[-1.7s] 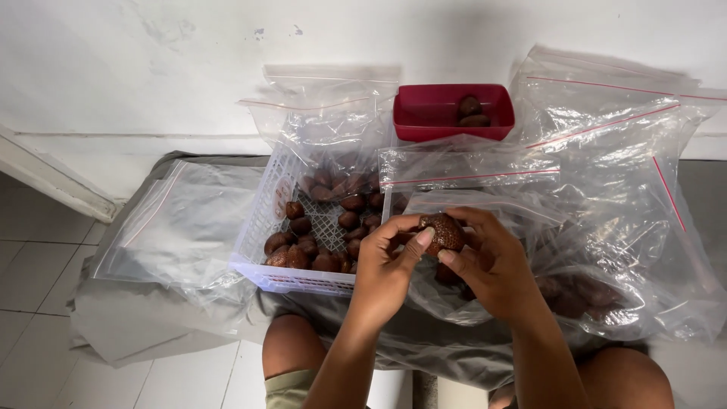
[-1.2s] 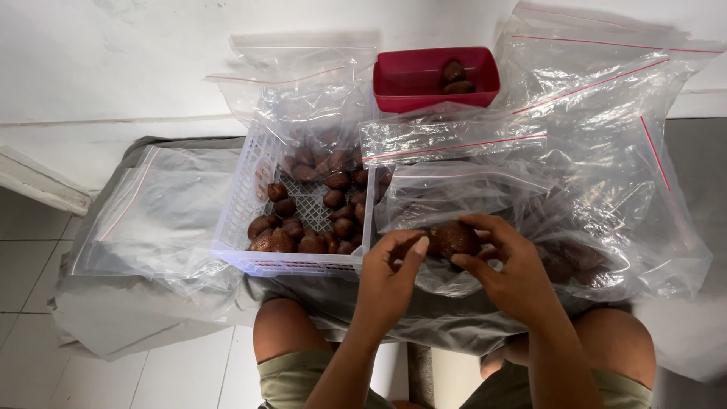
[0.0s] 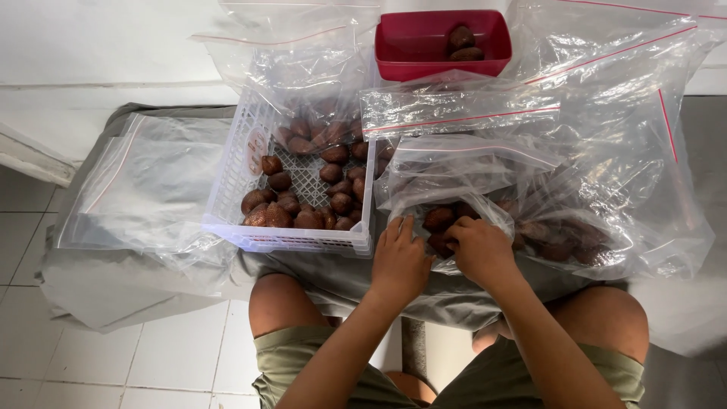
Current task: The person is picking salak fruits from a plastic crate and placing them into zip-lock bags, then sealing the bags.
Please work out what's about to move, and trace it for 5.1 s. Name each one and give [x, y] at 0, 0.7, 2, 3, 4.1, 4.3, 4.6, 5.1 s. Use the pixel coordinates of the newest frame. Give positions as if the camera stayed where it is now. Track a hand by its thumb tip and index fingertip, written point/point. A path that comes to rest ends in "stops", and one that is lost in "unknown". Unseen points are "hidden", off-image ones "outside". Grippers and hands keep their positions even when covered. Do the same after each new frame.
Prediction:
round brown salak fruit: [461, 36] [461, 36] [435, 36] [409, 61] [439, 219] [435, 231] hidden hidden
left hand: [431, 257]/[417, 247] [442, 222]/[449, 212] [423, 27]/[424, 24] [397, 65]/[412, 48] [420, 259]/[421, 243] [417, 260]/[418, 251] [422, 266]/[406, 248] [427, 260]/[425, 237]
right hand: [453, 243]/[448, 238] [459, 212]/[451, 209] [443, 51]/[443, 27] [411, 88]/[415, 39] [432, 220]/[437, 205] [427, 236]/[422, 222] [417, 243]/[411, 220] [431, 240]/[424, 222]

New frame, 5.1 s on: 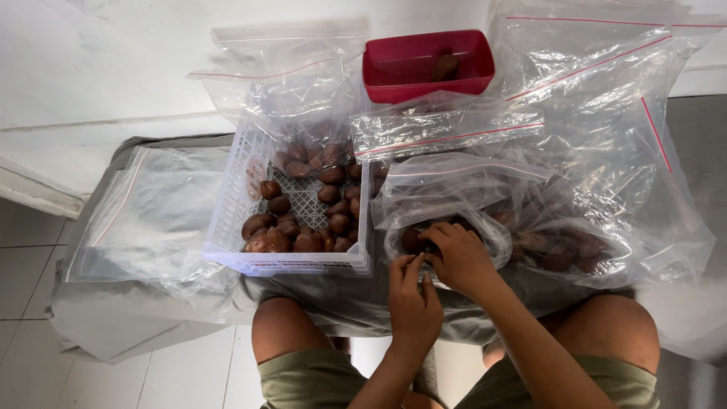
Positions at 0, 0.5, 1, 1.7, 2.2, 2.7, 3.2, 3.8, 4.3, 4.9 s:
oval brown salak fruit: [444, 66] [444, 66] [444, 66] [444, 58] [431, 66] [428, 58] [438, 157] [447, 221] [426, 246] [422, 252]
left hand: [426, 275]/[423, 252] [426, 272]/[422, 251] [441, 249]/[441, 223] [435, 59]/[438, 63] [426, 60]/[431, 58] [415, 46]/[413, 48] [417, 144]/[429, 138] [426, 252]/[428, 242] [410, 275]/[412, 268] [408, 278]/[418, 262]
right hand: [430, 254]/[423, 236] [437, 258]/[428, 245] [453, 239]/[443, 222] [449, 59]/[446, 40] [443, 74]/[442, 62] [415, 81]/[442, 38] [431, 178]/[438, 133] [442, 232]/[454, 202] [426, 258]/[432, 240] [427, 255]/[427, 239]

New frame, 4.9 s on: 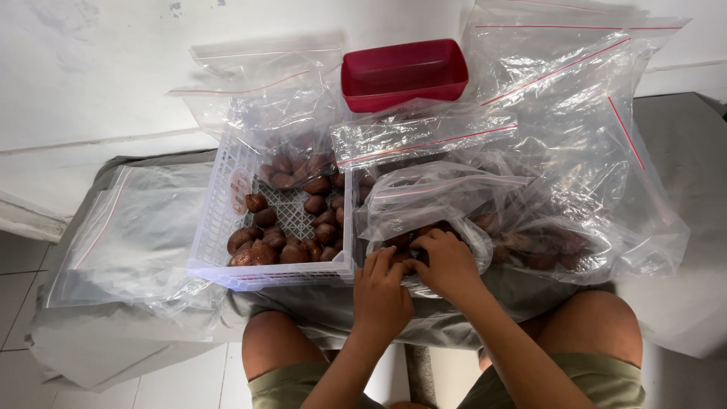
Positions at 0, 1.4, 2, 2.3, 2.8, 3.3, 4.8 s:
left hand: [395, 286]/[404, 269] [402, 256]/[394, 247] [341, 258]/[352, 254] [354, 252]/[355, 249] [375, 262]/[378, 246] [331, 239]/[336, 238] [338, 258]/[348, 238]
right hand: [413, 262]/[413, 246] [461, 255]/[463, 241] [522, 226]/[523, 212] [508, 221]/[511, 220] [493, 231]/[481, 227] [525, 225]/[530, 222] [509, 217]/[503, 204]

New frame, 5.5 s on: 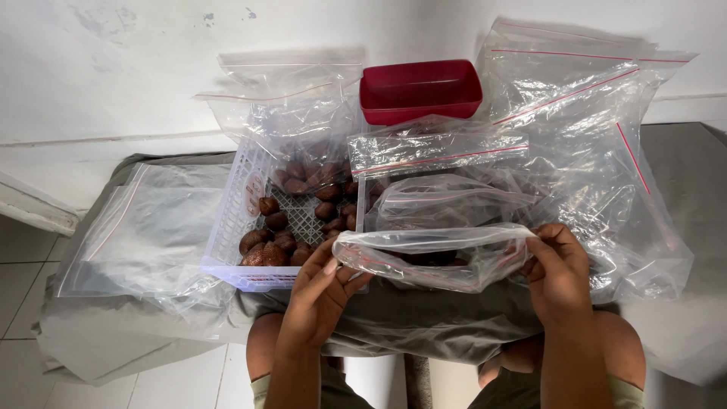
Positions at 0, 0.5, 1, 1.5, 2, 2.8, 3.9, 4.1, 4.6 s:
clear zip-lock bag with salak fruits: [434, 258] [430, 268] [435, 266] [433, 274] [432, 263] [435, 262] [434, 258] [442, 263] [456, 261]
left hand: [332, 265]/[341, 235] [356, 264]/[375, 262] [346, 270]/[347, 270] [347, 262]/[339, 251] [334, 268]/[336, 272] [336, 275]/[338, 276] [334, 266]/[337, 260] [335, 271]/[335, 269] [336, 270]/[327, 272]
right hand: [533, 240]/[540, 243] [498, 249]/[498, 231] [526, 236]/[529, 243] [518, 259]/[515, 230] [519, 236]/[526, 253] [524, 249]/[534, 247] [531, 251]/[530, 234] [555, 250]/[549, 231] [594, 234]/[600, 224]

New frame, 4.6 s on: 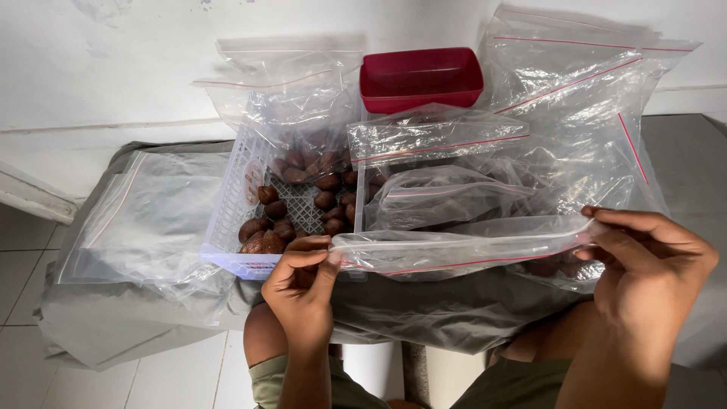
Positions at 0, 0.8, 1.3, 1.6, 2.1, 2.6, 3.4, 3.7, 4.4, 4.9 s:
clear zip-lock bag with salak fruits: [457, 248] [449, 252] [456, 255] [445, 255] [462, 255] [451, 252] [503, 254] stops
left hand: [337, 256]/[328, 258] [338, 278]/[339, 279] [353, 277]/[352, 268] [336, 277]/[343, 267] [358, 294]/[343, 264] [328, 272]/[328, 270] [389, 276]/[385, 284] [397, 286]/[386, 279] [397, 288]/[386, 284] [393, 284]/[385, 287]
right hand: [593, 221]/[599, 212] [552, 243]/[563, 240] [579, 253]/[569, 243] [549, 262]/[549, 248] [595, 261]/[590, 241] [572, 254]/[562, 248] [408, 283]/[408, 273] [410, 278]/[413, 285] [419, 283]/[424, 289] [408, 286]/[413, 288]

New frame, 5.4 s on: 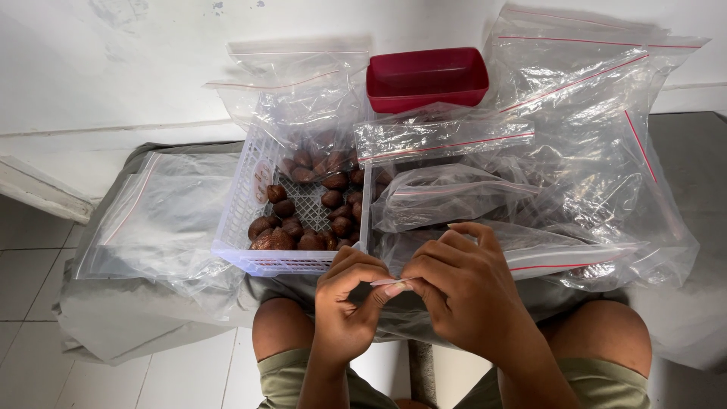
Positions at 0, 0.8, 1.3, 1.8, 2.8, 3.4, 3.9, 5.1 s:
clear zip-lock bag with salak fruits: [500, 252] [471, 256] [453, 252] [426, 257] [431, 258] [432, 253] [437, 258] [437, 267]
left hand: [402, 281]/[395, 286] [378, 281]/[368, 290] [364, 276]/[374, 284] [390, 278]/[393, 288] [405, 286]/[403, 278] [414, 276]/[417, 292] [397, 277]/[408, 290] [431, 283]/[444, 298]
right hand: [412, 271]/[409, 287] [423, 273]/[428, 285] [411, 279]/[418, 287] [421, 266]/[417, 281] [447, 266]/[448, 286] [445, 269]/[444, 285] [464, 276]/[468, 280] [456, 286]/[463, 293]

